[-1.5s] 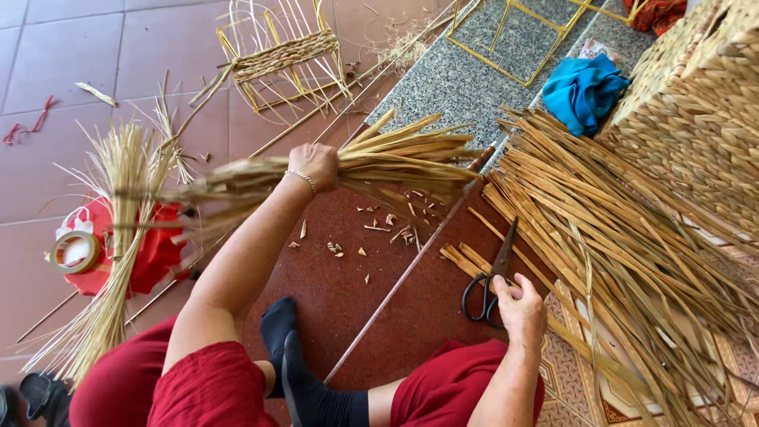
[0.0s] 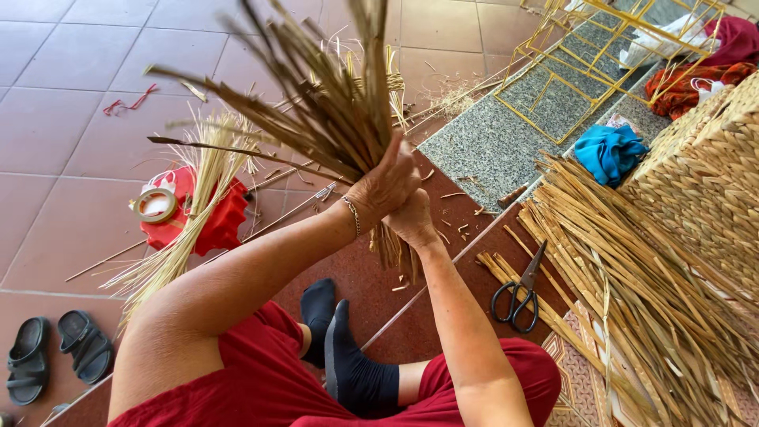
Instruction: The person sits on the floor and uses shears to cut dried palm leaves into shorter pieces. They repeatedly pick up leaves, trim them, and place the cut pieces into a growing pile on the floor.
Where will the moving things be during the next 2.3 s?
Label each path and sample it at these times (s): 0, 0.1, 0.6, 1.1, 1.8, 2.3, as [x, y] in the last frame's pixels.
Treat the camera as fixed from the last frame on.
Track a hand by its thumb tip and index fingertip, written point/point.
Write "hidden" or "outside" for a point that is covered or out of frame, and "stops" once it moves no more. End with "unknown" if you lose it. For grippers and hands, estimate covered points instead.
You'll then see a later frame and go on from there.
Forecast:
bundle of dried brown palm leaves: [365, 152] [378, 155] [373, 176] [355, 169] [329, 136] [330, 45]
left hand: [393, 176]/[404, 162] [381, 198]/[417, 195] [392, 215]/[387, 178] [369, 194]/[354, 165] [333, 191]/[318, 135] [262, 186]/[270, 176]
right hand: [365, 201]/[381, 177] [374, 197]/[387, 180] [357, 203]/[371, 182] [365, 181]/[353, 172] [307, 174]/[309, 157] [302, 57]/[303, 44]

